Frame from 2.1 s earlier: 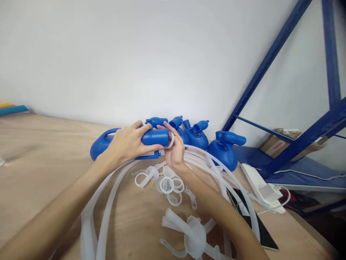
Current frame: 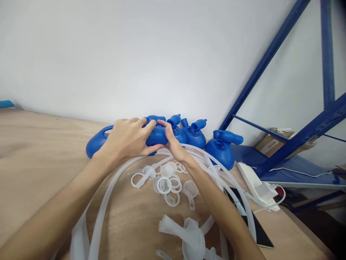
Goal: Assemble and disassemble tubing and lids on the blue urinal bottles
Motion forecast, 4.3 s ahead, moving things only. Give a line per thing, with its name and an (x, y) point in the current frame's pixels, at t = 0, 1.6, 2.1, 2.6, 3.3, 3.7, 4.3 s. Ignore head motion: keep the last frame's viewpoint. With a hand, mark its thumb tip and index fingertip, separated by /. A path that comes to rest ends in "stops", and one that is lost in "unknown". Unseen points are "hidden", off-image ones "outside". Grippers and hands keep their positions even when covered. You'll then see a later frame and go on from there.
blue urinal bottle: (112, 144) (82, 153) (83, 153) (104, 158) (111, 163) (80, 153) (81, 150)
white plastic ring: hidden (144, 130) (147, 130) (164, 122) (169, 118) (142, 122) (137, 112)
translucent lid with spout: (149, 173) (165, 137) (167, 134) hidden hidden (148, 169) (161, 137)
left hand: (161, 143)/(150, 126) (105, 131)/(104, 124) (100, 134)/(104, 126) (115, 129)/(120, 126) (120, 128)/(127, 128) (100, 129)/(100, 123) (88, 120)/(95, 117)
right hand: (167, 123)/(155, 120) (165, 142)/(160, 144) (168, 132)/(162, 127) (155, 144)/(167, 110) (159, 142)/(177, 103) (152, 173)/(148, 164) (159, 148)/(163, 139)

